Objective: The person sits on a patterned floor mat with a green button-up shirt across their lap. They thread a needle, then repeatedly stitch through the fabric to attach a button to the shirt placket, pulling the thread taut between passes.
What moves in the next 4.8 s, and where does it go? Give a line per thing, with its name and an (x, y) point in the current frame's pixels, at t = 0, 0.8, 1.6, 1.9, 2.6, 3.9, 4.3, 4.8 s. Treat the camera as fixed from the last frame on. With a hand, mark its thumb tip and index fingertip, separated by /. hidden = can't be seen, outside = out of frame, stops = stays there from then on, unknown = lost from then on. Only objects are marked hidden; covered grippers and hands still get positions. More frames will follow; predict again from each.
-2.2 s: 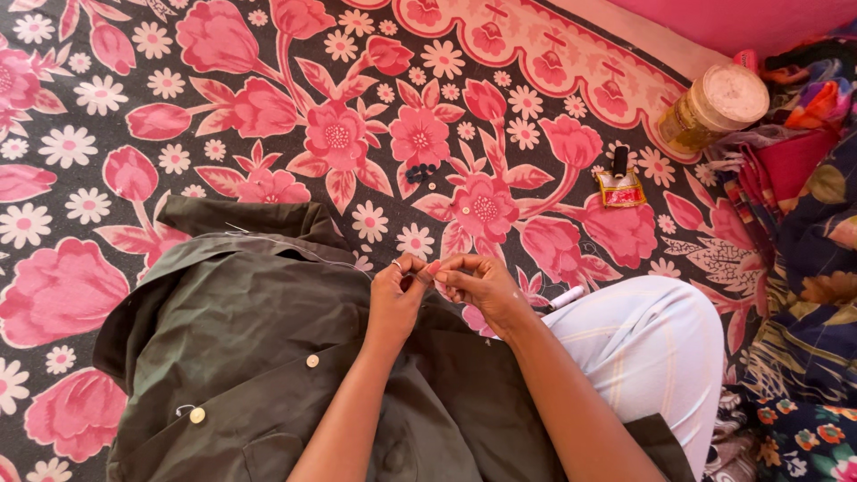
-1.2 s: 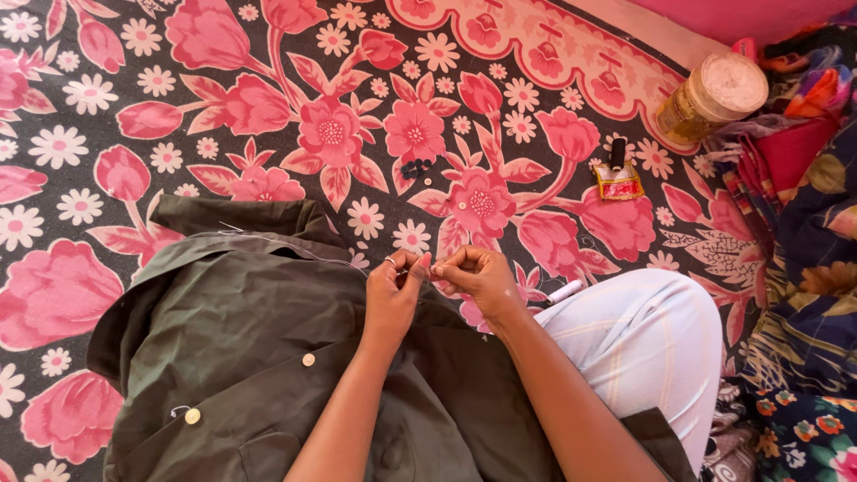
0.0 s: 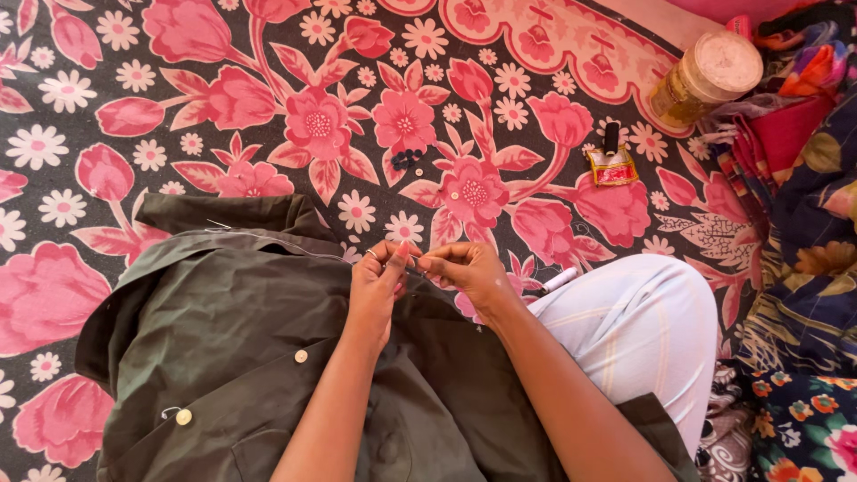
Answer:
dark green button-up shirt: (311, 351) (311, 351) (311, 351) (311, 351) (311, 351) (341, 354) (323, 353) (340, 354)
sewing needle: (410, 257) (386, 256) (545, 215) (616, 216) (631, 229) (655, 189) (510, 232) (461, 275)
length of white thread: (328, 254) (402, 264) (464, 244) (456, 241) (448, 259) (534, 228) (510, 253) (470, 274)
left hand: (403, 244)/(408, 262) (374, 237)/(380, 254) (385, 285)/(393, 269) (278, 272)/(276, 281) (237, 291)/(236, 301) (408, 341)/(398, 312) (387, 313)/(377, 323) (383, 335)/(390, 325)
right hand: (426, 262)/(424, 263) (423, 265)/(424, 278) (576, 212)/(571, 218) (645, 219)/(637, 217) (644, 217)/(640, 226) (652, 195)/(648, 194) (520, 235)/(523, 232) (471, 272)/(467, 272)

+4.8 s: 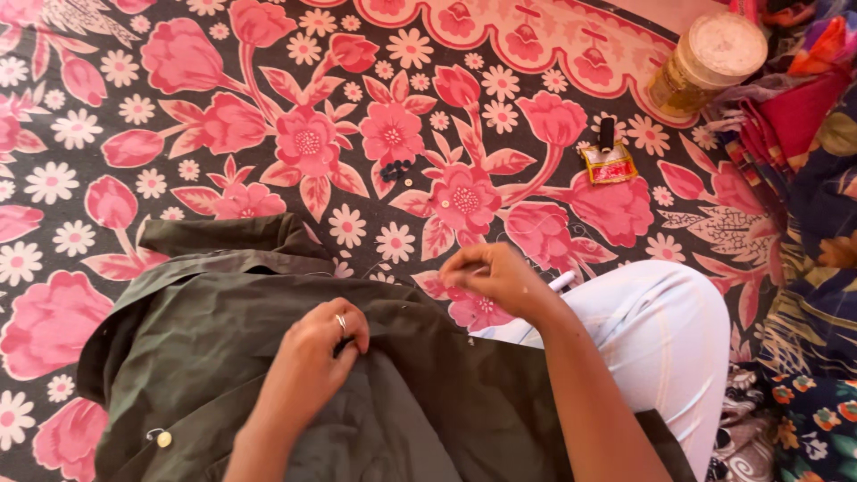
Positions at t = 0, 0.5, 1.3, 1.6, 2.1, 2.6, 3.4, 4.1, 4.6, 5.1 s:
dark green button-up shirt: (321, 367) (314, 367) (320, 356) (320, 356) (320, 356) (320, 356) (320, 356) (323, 382) (317, 390) (314, 391)
small white button: (446, 202) (446, 202) (446, 202) (446, 202) (446, 202) (453, 232) (398, 321) (365, 362) (351, 363) (347, 361)
sewing needle: (439, 283) (398, 339) (528, 211) (506, 212) (492, 225) (493, 223) (405, 301) hidden hidden hidden
length of white thread: (449, 281) (496, 246) (501, 251) (502, 246) (494, 255) (496, 245) (497, 260) (481, 248) stops
left hand: (354, 350)/(358, 340) (365, 382)/(368, 363) (423, 238)/(425, 230) (436, 218)/(430, 210) (418, 241)/(418, 233) (449, 236)/(439, 235) (390, 306)/(391, 298) (361, 341)/(369, 327) stops
right hand: (449, 280)/(446, 279) (416, 336)/(411, 329) (537, 214)/(533, 212) (521, 216)/(517, 214) (497, 226)/(496, 229) (495, 223)/(492, 224) (411, 306)/(406, 299) (395, 341)/(394, 337) (387, 343)/(387, 338) (383, 343)/(384, 339)

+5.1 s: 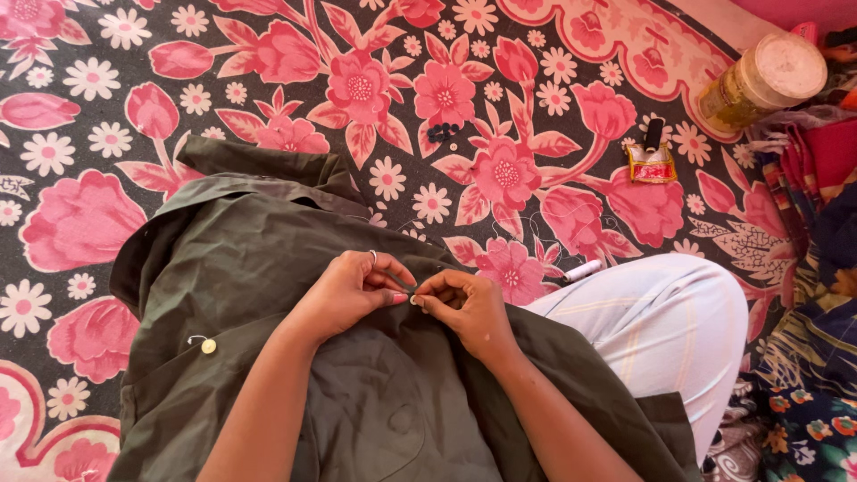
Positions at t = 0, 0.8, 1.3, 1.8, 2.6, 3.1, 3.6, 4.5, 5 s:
small white button: (414, 299) (418, 301) (419, 299) (418, 302) (410, 302) (421, 303) (421, 303) (358, 302) (369, 302)
sewing needle: hidden hidden hidden hidden hidden hidden hidden (553, 213) (439, 265)
right hand: (420, 299)/(420, 296) (420, 301)/(421, 295) (426, 310)/(425, 281) (418, 306)/(417, 294) (418, 307)/(416, 295) (418, 307)/(419, 294) (463, 269)/(464, 258) (568, 201)/(568, 202) (465, 267)/(462, 259)

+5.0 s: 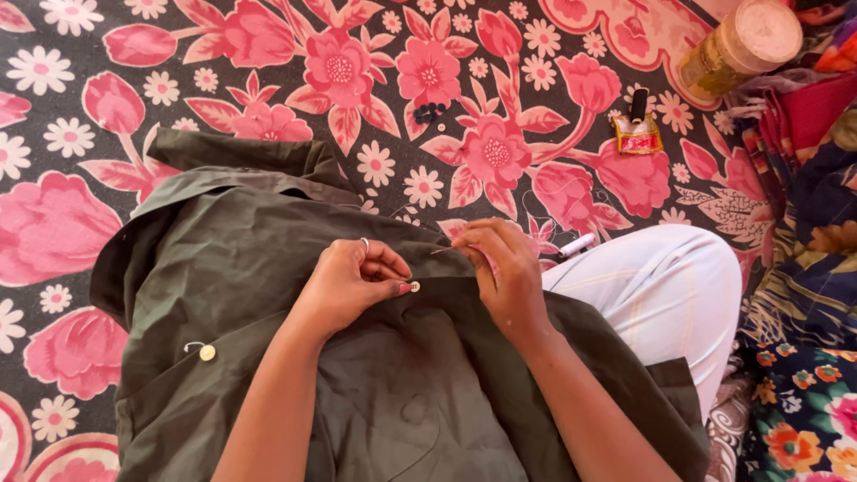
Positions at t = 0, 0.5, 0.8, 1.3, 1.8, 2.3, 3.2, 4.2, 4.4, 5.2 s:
sewing needle: (443, 249) (492, 217) (470, 242) (426, 282) (425, 282) (425, 280) (448, 241) (418, 270) stops
left hand: (403, 288)/(402, 278) (406, 289)/(404, 278) (406, 289)/(404, 278) (406, 293)/(408, 280) (408, 291)/(408, 279) (409, 291)/(407, 278) (408, 293)/(418, 283) (417, 298)/(412, 274) (417, 295)/(421, 273) (415, 277)/(413, 272)
right hand: (470, 249)/(466, 241) (520, 223)/(509, 218) (481, 244)/(481, 238) (453, 284)/(435, 279) (451, 283)/(434, 280) (446, 285)/(431, 279) (453, 259)/(450, 240) (423, 289)/(429, 290) stops

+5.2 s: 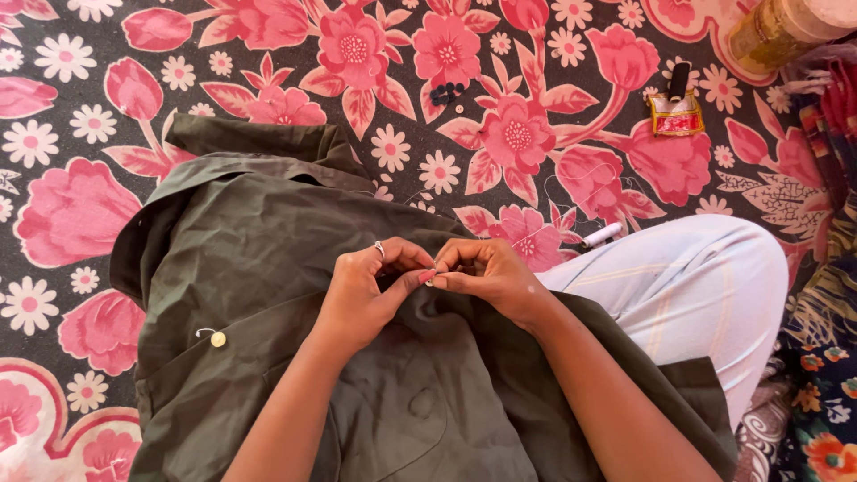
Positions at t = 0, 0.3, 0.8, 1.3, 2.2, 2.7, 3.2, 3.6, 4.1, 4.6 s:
small white button: (430, 280) (428, 280) (425, 277) (427, 276) (427, 274) (427, 274) (427, 275) (427, 276) (424, 277) (418, 267)
sewing needle: (434, 265) (448, 237) (432, 268) (432, 267) (434, 266) (433, 265) (434, 267) (432, 267) (432, 270) (435, 262)
left hand: (428, 271)/(425, 266) (425, 271)/(419, 264) (418, 269)/(414, 263) (422, 269)/(416, 261) (423, 269)/(412, 260) (424, 267)/(412, 260) (424, 269)/(412, 262) (422, 270)/(412, 261) (418, 268)/(408, 261) (417, 260)/(399, 251)
right hand: (437, 282)/(441, 281) (461, 256)/(446, 254) (451, 272)/(440, 266) (448, 273)/(438, 269) (453, 273)/(440, 268) (452, 274)/(439, 268) (452, 274)/(439, 269) (449, 277)/(437, 271) (449, 281)/(436, 274) (439, 271)/(421, 253)

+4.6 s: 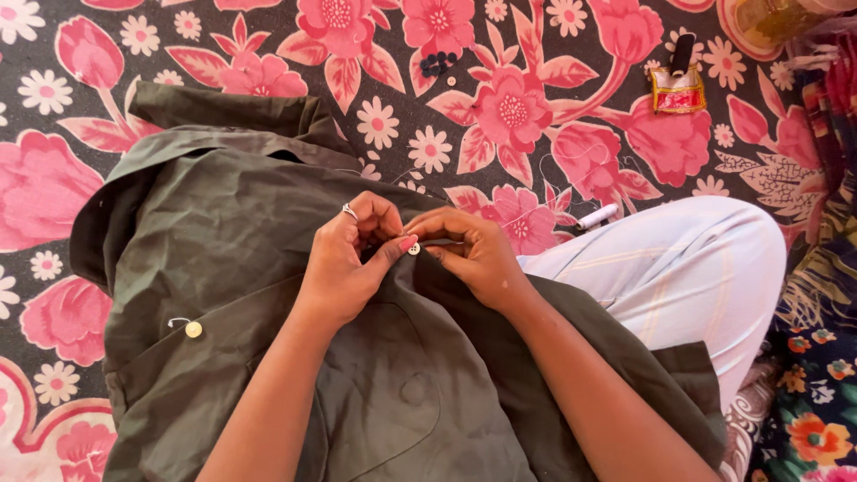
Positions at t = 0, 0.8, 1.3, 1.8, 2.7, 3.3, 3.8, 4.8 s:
sewing needle: (431, 242) (420, 236) (411, 231) (417, 244) (551, 197) (760, 145) (803, 162) (762, 109)
length of white thread: (542, 167) (550, 169) (557, 174) (545, 221) (485, 239) (562, 192) (574, 192) (549, 222)
right hand: (435, 251)/(416, 233) (438, 240)/(420, 241) (453, 227)/(448, 196) (420, 250)/(430, 243) (559, 191)/(562, 197) (778, 141)/(776, 139) (817, 156)/(824, 157) (767, 106)/(764, 105)

